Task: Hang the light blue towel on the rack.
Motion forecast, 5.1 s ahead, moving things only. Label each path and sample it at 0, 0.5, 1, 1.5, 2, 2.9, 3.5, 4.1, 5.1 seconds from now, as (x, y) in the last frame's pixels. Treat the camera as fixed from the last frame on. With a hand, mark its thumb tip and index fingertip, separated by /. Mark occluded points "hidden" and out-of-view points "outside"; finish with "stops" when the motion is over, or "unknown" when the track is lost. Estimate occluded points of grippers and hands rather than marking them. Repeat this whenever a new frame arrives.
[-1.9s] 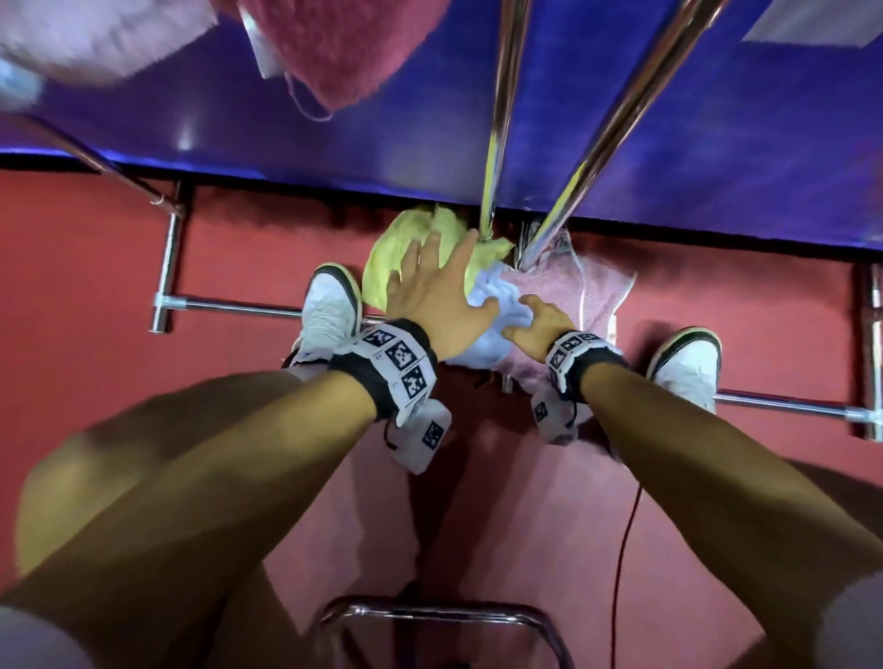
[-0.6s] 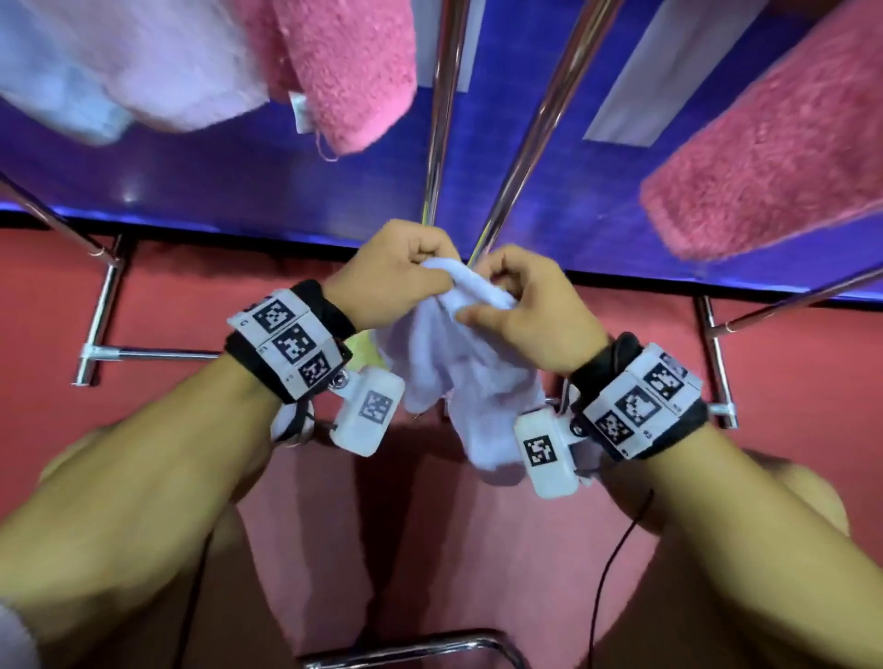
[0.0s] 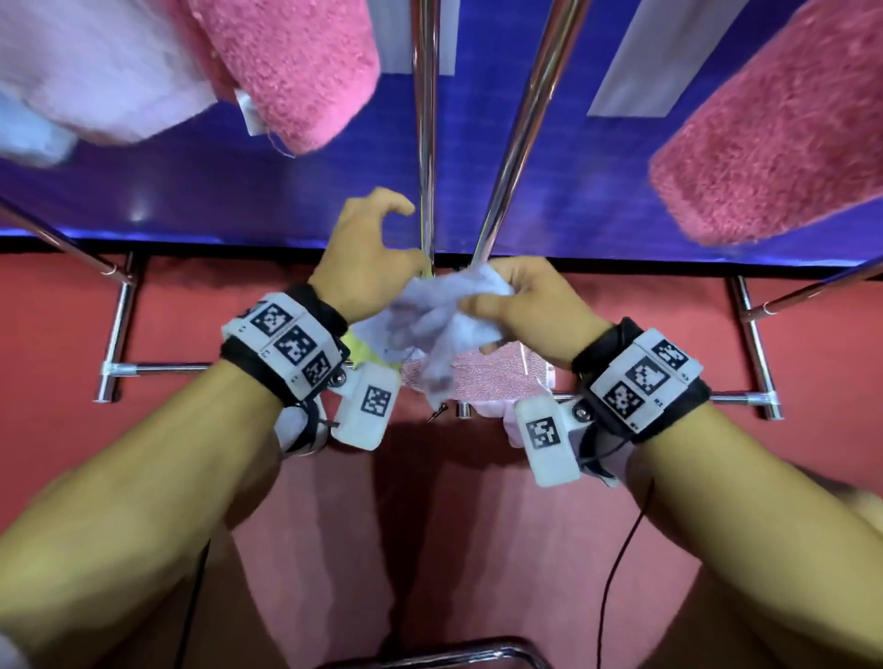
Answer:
light blue towel: (439, 320) (461, 325) (447, 304) (444, 320) (444, 318) (451, 321) (456, 325) (450, 293) (429, 329)
left hand: (419, 261)/(416, 223) (476, 299)/(471, 289) (385, 263)/(383, 280) (379, 304)/(371, 308) (427, 270)/(397, 291) (475, 261)/(476, 255) (477, 263)/(490, 265) (443, 219)/(451, 230) (332, 227)/(350, 247)
right hand: (466, 305)/(473, 314) (481, 266)/(479, 240) (533, 251)/(533, 265) (560, 270)/(581, 306) (504, 297)/(517, 316) (480, 258)/(473, 258) (475, 261)/(485, 263) (481, 302)/(507, 313) (526, 301)/(551, 298)

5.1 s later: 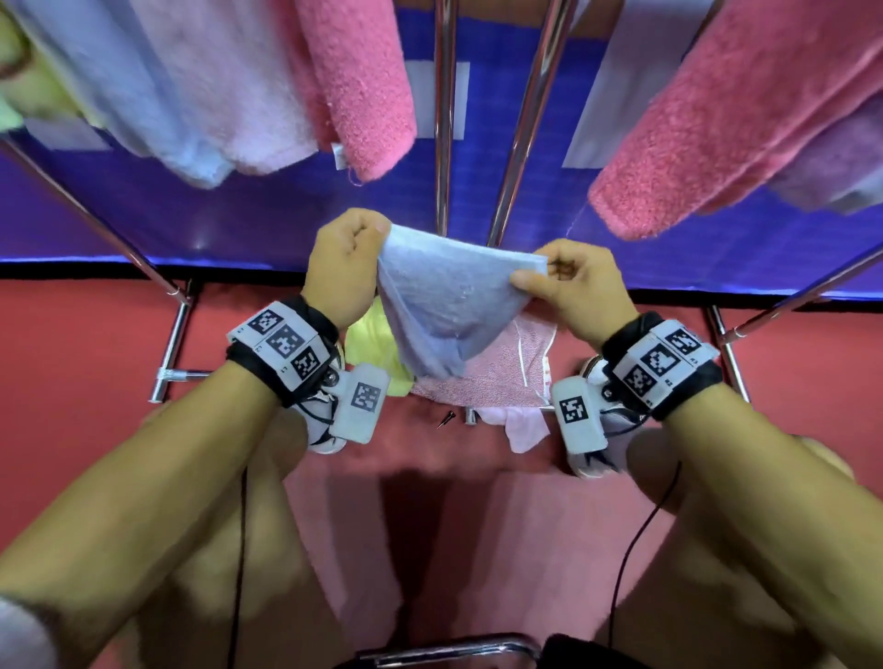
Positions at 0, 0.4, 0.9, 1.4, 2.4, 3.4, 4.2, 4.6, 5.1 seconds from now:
light blue towel: (444, 297) (434, 232) hidden (586, 452) outside hidden hidden hidden hidden
left hand: (383, 225)/(394, 238) (291, 12)/(332, 37) unknown
right hand: (512, 280)/(529, 274) (623, 68)/(626, 101) unknown

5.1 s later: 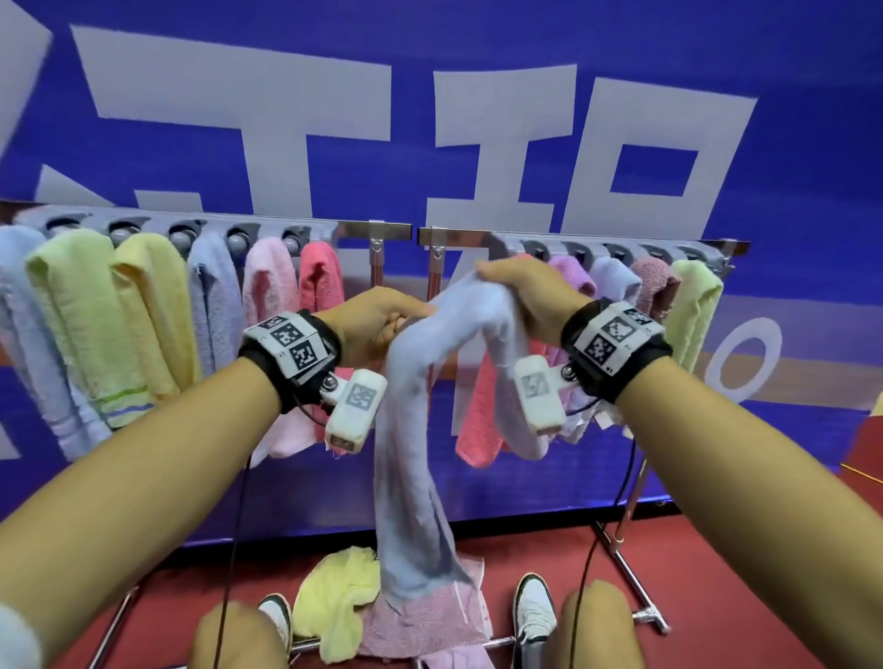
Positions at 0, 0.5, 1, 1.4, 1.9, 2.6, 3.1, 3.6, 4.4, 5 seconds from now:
light blue towel: (430, 393) (435, 415) (515, 388) (656, 378) (770, 381) (755, 311) (720, 333) stops
left hand: (434, 319)/(409, 344) (476, 299)/(486, 319) (522, 294)/(548, 304) (644, 299)/(648, 299) (737, 311)/(760, 304) (757, 278)/(736, 298) (736, 277)/(726, 289) (732, 251)/(726, 270) (466, 332)/(459, 281) (419, 448)/(409, 396)
right hand: (472, 273)/(469, 293) (465, 297)/(449, 313) (552, 293)/(520, 301) (677, 287)/(653, 295) (775, 278)/(776, 288) (740, 241)/(742, 245) (737, 280)/(739, 277) (732, 259)/(731, 258) (490, 341)/(474, 282) (423, 444)/(415, 390)

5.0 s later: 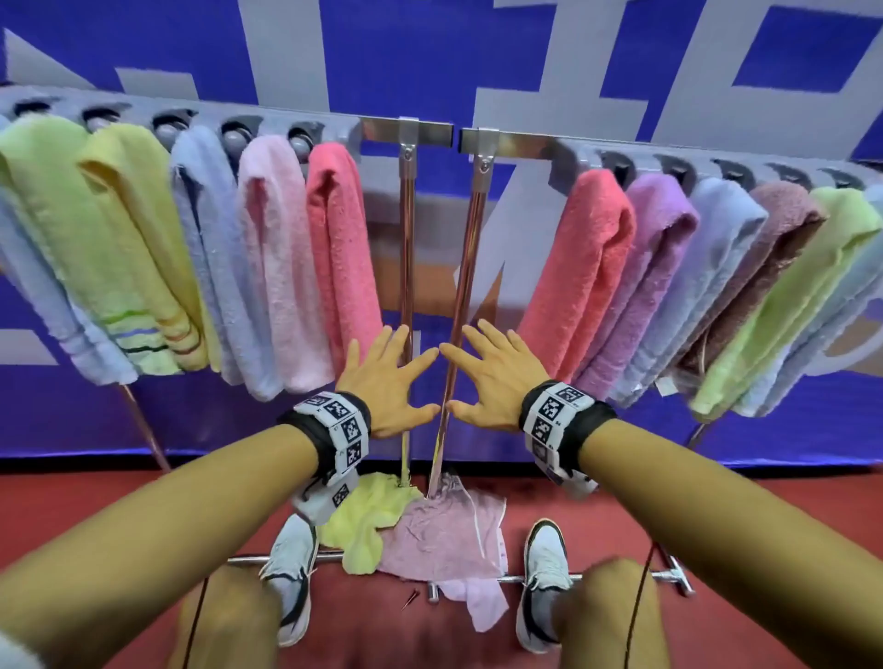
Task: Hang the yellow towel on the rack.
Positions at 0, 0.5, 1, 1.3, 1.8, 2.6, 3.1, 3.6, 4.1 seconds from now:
yellow towel: (367, 515) (367, 515) (367, 515) (367, 515) (367, 515) (390, 496) (410, 480) (404, 495) (413, 515)
left hand: (442, 406)/(436, 344) (419, 464)/(408, 416) (410, 469)/(388, 438) (390, 473)/(376, 443) (361, 508)/(355, 468) (400, 469)/(395, 454) (389, 447)/(400, 430) (401, 421)/(403, 428) (421, 470)/(409, 466)
right hand: (447, 403)/(443, 339) (438, 467)/(437, 421) (418, 496)/(420, 458) (396, 528)/(397, 494) (352, 571)/(359, 539) (384, 441)/(387, 434) (413, 501)/(411, 485) (433, 464)/(427, 454) (424, 469)/(420, 455)

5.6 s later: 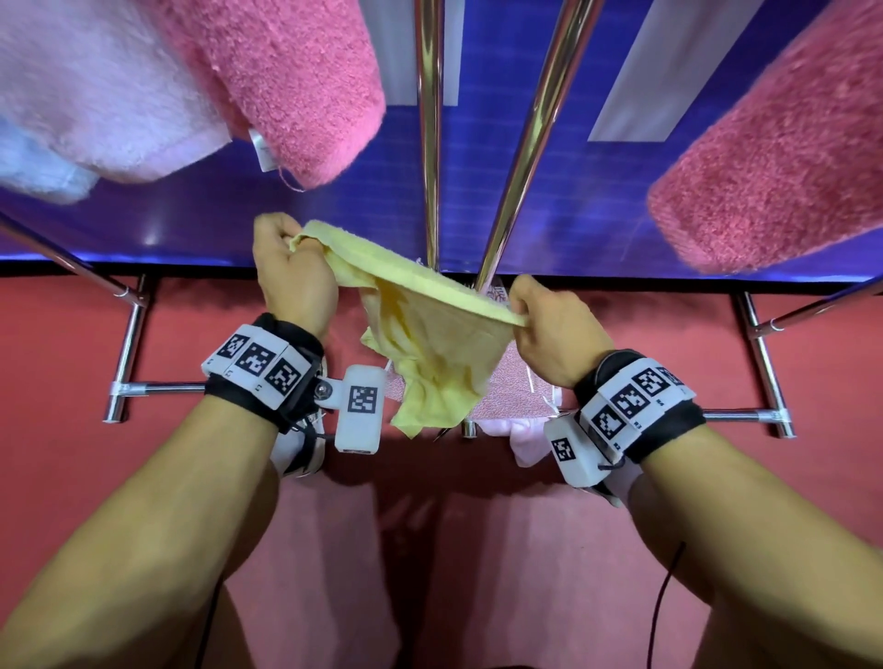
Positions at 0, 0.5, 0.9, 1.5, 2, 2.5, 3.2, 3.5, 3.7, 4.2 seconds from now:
yellow towel: (430, 331) (448, 347) (450, 331) (440, 351) (442, 354) (443, 342) (444, 316) (446, 313) (450, 311) (454, 340)
left hand: (303, 250)/(302, 231) (400, 278)/(398, 285) (429, 256)/(415, 299) (450, 281)/(456, 265) (451, 284)/(464, 267) (444, 273)/(453, 261) (379, 242)/(389, 237) (380, 238)/(388, 232) (388, 239)/(394, 235) (459, 273)/(459, 269)
right hand: (523, 330)/(518, 318) (502, 304)/(501, 301) (517, 294)/(499, 285) (466, 290)/(469, 291) (472, 276)/(479, 285) (478, 311)/(491, 320) (523, 280)/(542, 267) (523, 270)/(526, 277) (534, 257)/(537, 273) (492, 295)/(490, 263)

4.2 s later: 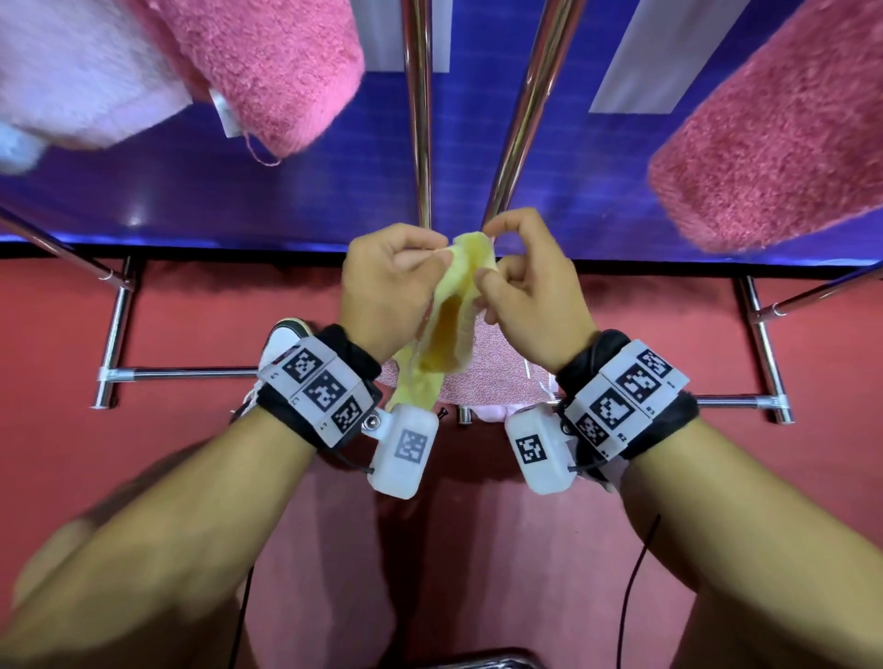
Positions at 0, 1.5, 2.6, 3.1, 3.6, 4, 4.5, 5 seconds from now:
yellow towel: (444, 324) (437, 351) (435, 341) (425, 452) hidden hidden hidden hidden
left hand: (450, 253)/(450, 249) (476, 301)/(486, 254) (420, 274)/(424, 245) (322, 23)/outside unknown
right hand: (485, 277)/(482, 243) (469, 275)/(480, 283) (475, 281)/(491, 282) (534, 142)/(621, 136) unknown

